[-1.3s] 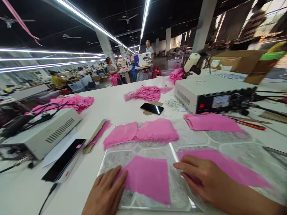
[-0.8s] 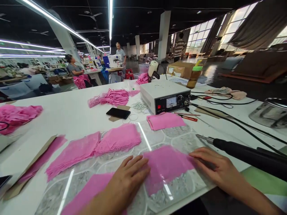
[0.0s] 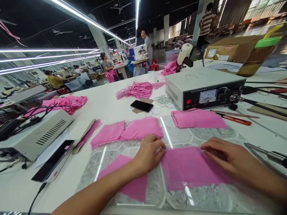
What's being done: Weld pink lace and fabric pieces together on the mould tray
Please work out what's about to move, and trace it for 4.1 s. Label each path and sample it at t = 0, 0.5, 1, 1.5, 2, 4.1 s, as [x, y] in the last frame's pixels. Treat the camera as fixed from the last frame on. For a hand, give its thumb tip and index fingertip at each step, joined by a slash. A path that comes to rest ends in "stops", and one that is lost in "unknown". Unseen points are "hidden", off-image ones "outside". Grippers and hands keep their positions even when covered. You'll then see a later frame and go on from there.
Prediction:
left hand: [163, 153]/[166, 152] [172, 177]/[171, 178] [170, 171]/[171, 178] [169, 175]/[171, 180] [167, 174]/[169, 184] [158, 177]/[170, 179]
right hand: [202, 151]/[200, 153] [217, 167]/[213, 165] [229, 165]/[232, 169] [232, 167]/[235, 173] [233, 169]/[238, 178] [237, 182]/[226, 174]

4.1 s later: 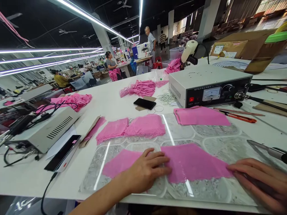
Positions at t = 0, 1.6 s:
pink fabric piece: [192, 162] [197, 169]
left hand: [160, 169]/[172, 172] [206, 163]/[228, 167]

